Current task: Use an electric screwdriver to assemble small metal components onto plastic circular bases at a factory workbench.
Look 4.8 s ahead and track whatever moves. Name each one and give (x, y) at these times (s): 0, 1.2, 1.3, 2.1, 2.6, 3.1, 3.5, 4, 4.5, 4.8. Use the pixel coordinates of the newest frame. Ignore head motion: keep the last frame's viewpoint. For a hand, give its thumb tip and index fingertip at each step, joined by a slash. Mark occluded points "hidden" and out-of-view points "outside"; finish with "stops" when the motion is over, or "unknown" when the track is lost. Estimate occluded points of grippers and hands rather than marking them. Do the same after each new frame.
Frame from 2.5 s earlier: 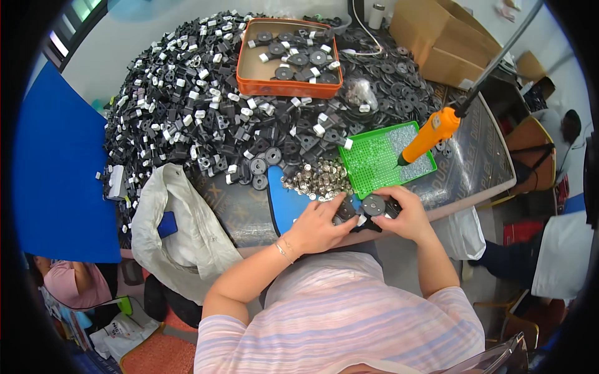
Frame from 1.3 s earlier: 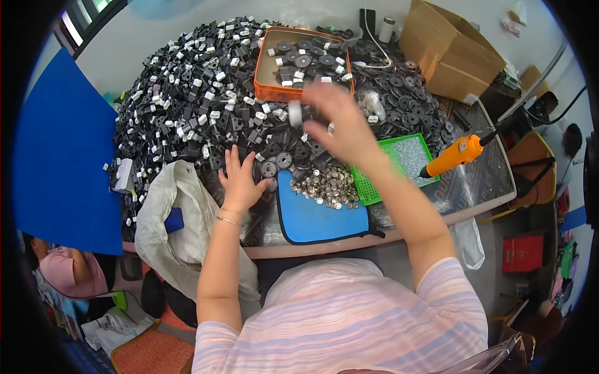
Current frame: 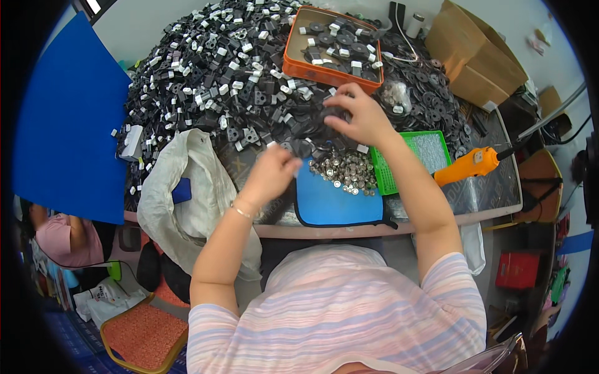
orange electric screwdriver: (466, 166) (466, 166) (466, 166) (471, 159) (480, 145) (496, 180) (510, 191) (516, 203) (511, 201) (511, 201)
green screw tray: (412, 162) (412, 162) (412, 162) (412, 162) (412, 162) (413, 161) (410, 160) (421, 168) (423, 176) (418, 172)
left hand: (298, 163)/(290, 165) (332, 230)/(337, 214) (331, 232)/(336, 216) (344, 200)/(345, 198) (414, 169)/(413, 162) (384, 166)/(366, 156) (371, 156)/(360, 147) (377, 167)/(371, 161) (381, 168)/(381, 171) (379, 162)/(374, 160)
right hand: (331, 128)/(330, 112) (371, 218)/(371, 204) (374, 218)/(373, 206) (446, 157)/(461, 146) (475, 132)/(476, 127) (494, 172)/(496, 164) (509, 183)/(510, 174) (516, 195)/(518, 186) (510, 194)/(512, 185) (507, 195)/(510, 185)

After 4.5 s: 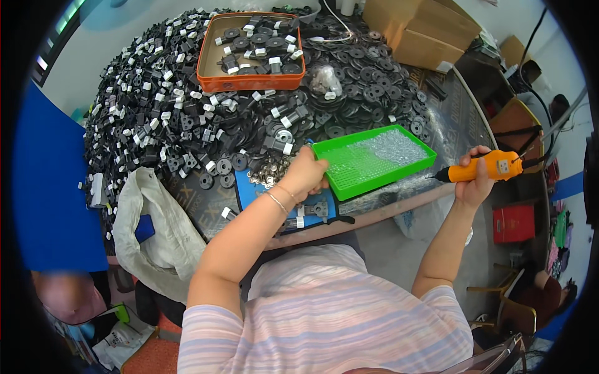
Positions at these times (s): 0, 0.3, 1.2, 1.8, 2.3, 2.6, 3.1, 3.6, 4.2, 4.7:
orange electric screwdriver: (483, 168) (483, 168) (450, 167) (440, 167) (430, 150) (426, 140) (420, 145) stops
green screw tray: (373, 161) (368, 157) (355, 144) stops
handful of small metal caps: hidden hidden hidden hidden hidden hidden (263, 174) (238, 198) (249, 210) (250, 216)
left hand: (326, 163)/(327, 165) (323, 156)/(319, 154) (257, 193)/(253, 185) (291, 209)/(291, 192) (280, 205)/(274, 190) (285, 181)/(287, 171) (262, 177)/(263, 168) (240, 201)/(239, 194) (247, 213)/(251, 205) (248, 218)/(252, 209)
right hand: (481, 160)/(481, 149) (477, 162)/(479, 149) (447, 168)/(444, 148) (429, 166)/(431, 148) (411, 151)/(422, 130) (411, 155)/(440, 141) (301, 182)/(299, 180) (292, 201)/(289, 198) (295, 196)/(293, 190) (294, 201)/(294, 195)

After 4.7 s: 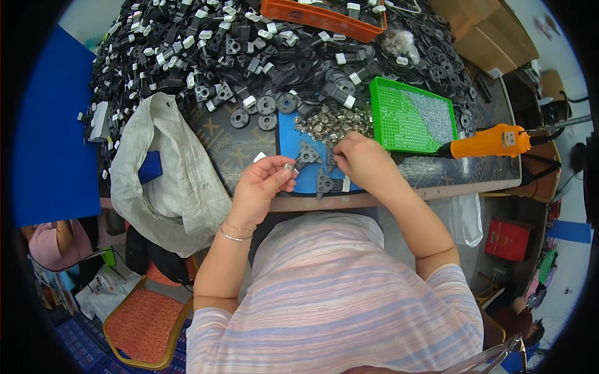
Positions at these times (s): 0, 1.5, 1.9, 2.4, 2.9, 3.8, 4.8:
handful of small metal caps: (288, 168) (284, 178) (282, 182) (291, 188) (298, 183) (301, 199) (267, 186)
left hand: (286, 170)/(292, 161) (281, 182)/(287, 171) (281, 186)/(286, 175) (289, 192)/(295, 180) (297, 186)/(308, 176) (300, 185)/(313, 181) (273, 185)/(278, 177)
right hand: (338, 160)/(339, 154) (347, 180)/(348, 176) (346, 176)/(349, 174) (341, 155)/(342, 153) (310, 198)/(308, 183) (311, 193)/(306, 179) (335, 190)/(333, 178)

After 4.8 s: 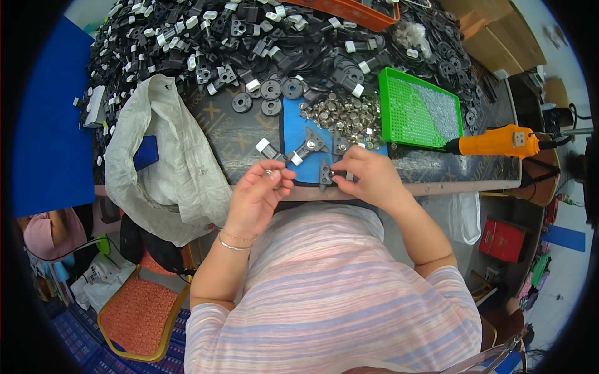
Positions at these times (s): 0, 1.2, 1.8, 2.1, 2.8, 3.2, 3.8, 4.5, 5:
black bracket with white tip: (271, 151) (266, 130) (268, 121) (273, 121) (270, 122) (274, 121) stops
handful of small metal caps: (269, 174) (252, 182) (271, 169) (267, 172) (266, 173) (278, 173) (300, 173) (293, 166) hidden
left hand: (275, 173)/(281, 165) (248, 169)/(253, 159) (261, 154)/(272, 146) (261, 156)/(270, 148) (261, 158)/(270, 150) (309, 178)/(319, 173) (295, 156)/(312, 157) (284, 149)/(303, 149) (344, 98)/(344, 79)
right hand: (339, 180)/(337, 168) (282, 132)/(276, 122) (278, 164)/(266, 151) (288, 127)/(282, 113) (294, 128)/(284, 117) (325, 183)/(321, 175) (381, 181)/(379, 176) (374, 185)/(377, 175) (361, 169)/(363, 162)

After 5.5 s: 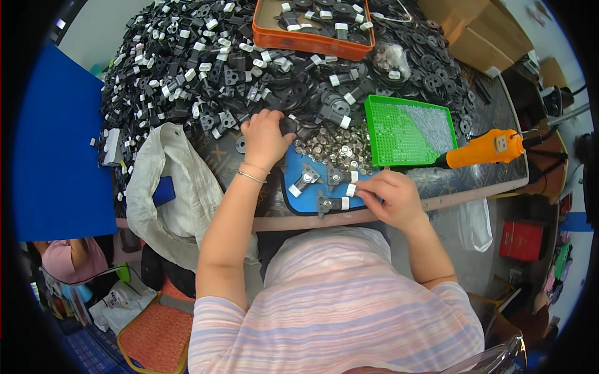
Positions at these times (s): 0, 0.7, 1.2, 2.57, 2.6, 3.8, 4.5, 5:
black plastic disc: (286, 126) (308, 178) stops
black plastic disc: hidden hidden hidden (310, 202) (304, 198) (275, 178) stops
left hand: (290, 138)/(282, 119) (308, 191)/(307, 169) (269, 136)/(258, 120) (310, 216)/(309, 187) (307, 212)/(303, 185) (283, 190)/(272, 165) (269, 151)/(255, 134) (267, 149)/(253, 131)
right hand: (361, 194)/(362, 187) (379, 196)/(380, 190) (383, 199)/(384, 193) (319, 214)/(315, 172) (318, 213)/(316, 169) (331, 206)/(334, 163) (352, 207)/(356, 165) (340, 199)/(338, 159)

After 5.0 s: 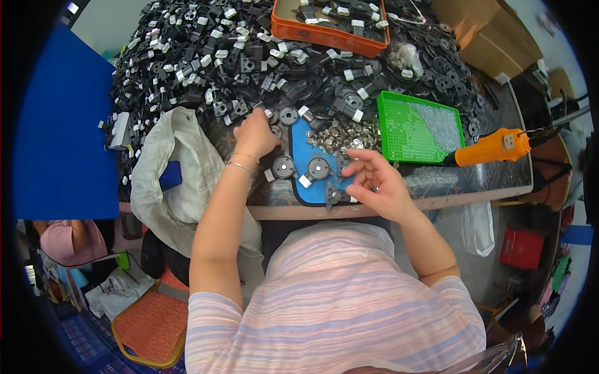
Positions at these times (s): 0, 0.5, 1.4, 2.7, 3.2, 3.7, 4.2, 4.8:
black plastic disc: (288, 116) (285, 113) (349, 165) (347, 170) (348, 170) (347, 170) (348, 168) hidden
black plastic disc: (276, 133) (276, 133) (276, 133) (273, 134) (275, 134) hidden hidden (330, 180)
left hand: (277, 140)/(263, 122) (265, 145)/(250, 133) (338, 153)/(336, 128) (269, 146)/(269, 129) (275, 145)/(275, 129) (268, 141)/(269, 138) (269, 133)/(276, 121) (325, 177)/(319, 166)
right hand: (349, 191)/(348, 152) (290, 113)/(286, 111) (349, 181)/(342, 149) (350, 185)/(351, 160) (350, 185)/(351, 160) (346, 185)/(350, 161) (347, 179)/(349, 148) (337, 197)/(331, 166)

